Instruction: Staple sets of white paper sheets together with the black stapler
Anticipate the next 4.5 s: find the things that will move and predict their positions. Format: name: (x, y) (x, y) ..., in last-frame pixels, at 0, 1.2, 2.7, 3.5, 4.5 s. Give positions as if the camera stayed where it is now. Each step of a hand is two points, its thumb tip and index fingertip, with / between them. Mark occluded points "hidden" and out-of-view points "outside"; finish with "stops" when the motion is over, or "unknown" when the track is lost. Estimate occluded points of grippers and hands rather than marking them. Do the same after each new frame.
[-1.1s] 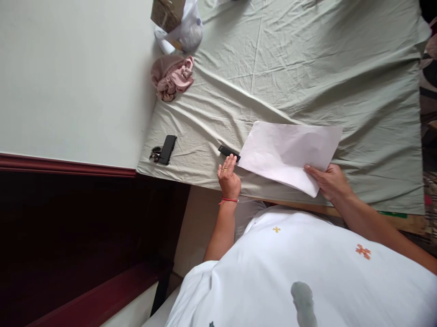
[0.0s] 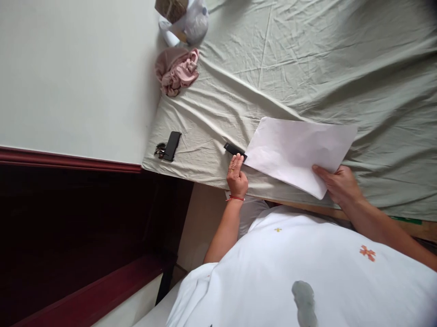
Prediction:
stack of white paper sheets: (301, 152) (318, 170) (316, 165) (316, 162) (314, 160)
left hand: (239, 171)/(244, 155) (232, 214)/(238, 215) (241, 181)/(248, 182) (243, 180)/(248, 181) (244, 180)/(248, 180)
right hand: (311, 167)/(314, 166) (338, 190)/(338, 189) (337, 181)/(339, 178) (339, 178)/(340, 177) (338, 177)/(339, 177)

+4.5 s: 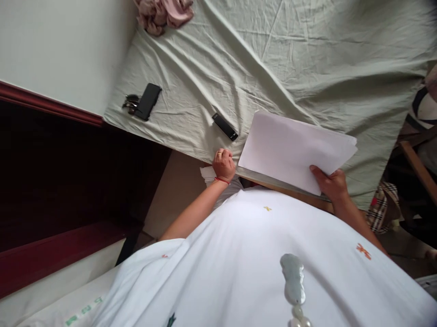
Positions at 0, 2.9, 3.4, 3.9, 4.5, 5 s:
stack of white paper sheets: (296, 150) (299, 144) (301, 143) (297, 146) (319, 147) (303, 148)
left hand: (227, 158)/(231, 158) (243, 152)/(238, 149) (239, 147)/(236, 142) (242, 148)/(240, 149) (238, 140)/(236, 131) (249, 150)/(247, 142)
right hand: (310, 168)/(311, 168) (317, 155)/(315, 153) (318, 155)/(318, 152) (316, 157)/(315, 152) (333, 160)/(343, 153) (316, 162)/(324, 154)

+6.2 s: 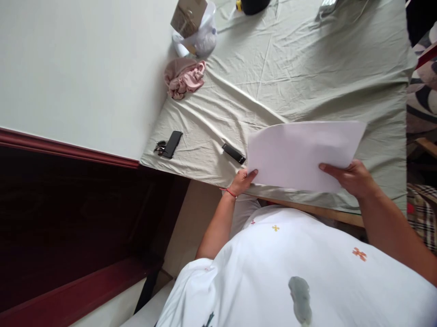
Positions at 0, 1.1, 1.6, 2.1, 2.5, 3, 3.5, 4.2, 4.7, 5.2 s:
stack of white paper sheets: (302, 155) (296, 165) (295, 160) (288, 156) (288, 154) (290, 153) (290, 153) (299, 166) (292, 163) (295, 162)
left hand: (259, 171)/(260, 173) (254, 170)/(251, 175) (247, 174)/(240, 171) (240, 170)/(234, 168) (235, 172)/(237, 156) (236, 171)/(241, 156) (235, 169)/(242, 157) (254, 172)/(253, 171) (254, 172)/(253, 174) (253, 172)/(254, 174)
right hand: (319, 167)/(320, 163) (317, 177)/(320, 174) (314, 172)/(317, 169) (303, 168)/(307, 166) (301, 168)/(306, 166) (301, 168)/(305, 166) (301, 169)/(305, 166) (322, 176)/(323, 173) (323, 167)/(330, 173) (323, 167)/(328, 168)

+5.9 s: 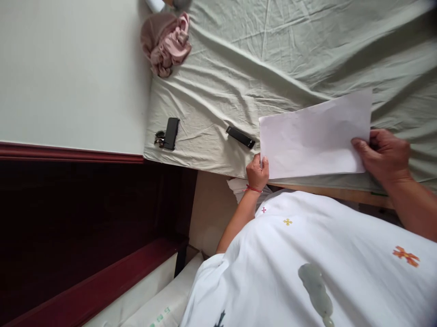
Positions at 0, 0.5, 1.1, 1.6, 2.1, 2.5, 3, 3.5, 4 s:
stack of white paper sheets: (315, 139) (316, 138) (316, 138) (316, 136) (315, 136) (316, 137) (322, 133) (326, 130) (327, 130)
left hand: (266, 156)/(265, 158) (265, 155)/(265, 158) (262, 156)/(263, 157) (261, 156)/(261, 154) (260, 155)/(260, 151) (261, 153)/(260, 155) stops

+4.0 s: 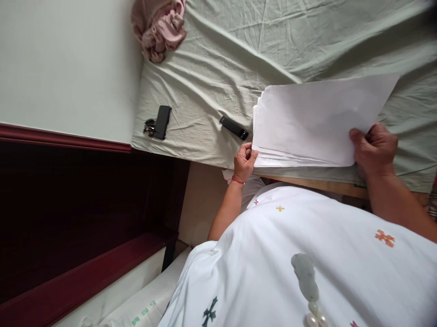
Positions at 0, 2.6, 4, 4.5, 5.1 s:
left hand: (259, 149)/(255, 147) (257, 144)/(255, 145) (259, 157)/(254, 146) (262, 149)/(262, 147) (255, 138)/(256, 141)
right hand: (347, 132)/(353, 134) (341, 140)/(346, 130) (334, 149)/(346, 131) (332, 140)/(338, 132) (329, 147)/(335, 138)

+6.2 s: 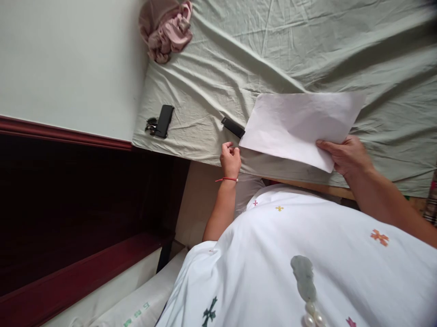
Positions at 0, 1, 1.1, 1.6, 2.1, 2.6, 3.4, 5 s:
stack of white paper sheets: (301, 126) (303, 123) (302, 122) (309, 134) (316, 142) (305, 138) (310, 134) (317, 130)
left hand: (238, 147)/(234, 143) (236, 150)/(242, 131) (238, 151)/(243, 132) (236, 147)/(228, 136) (256, 146)/(256, 152) (257, 148)/(253, 143) (256, 147)/(252, 152) (253, 146)/(254, 148)
right hand: (312, 144)/(320, 139) (310, 143)/(318, 140) (310, 143)/(318, 140) (319, 152)/(328, 146) (339, 155)/(342, 151) (335, 147)/(337, 144) (343, 142)/(344, 141) unknown

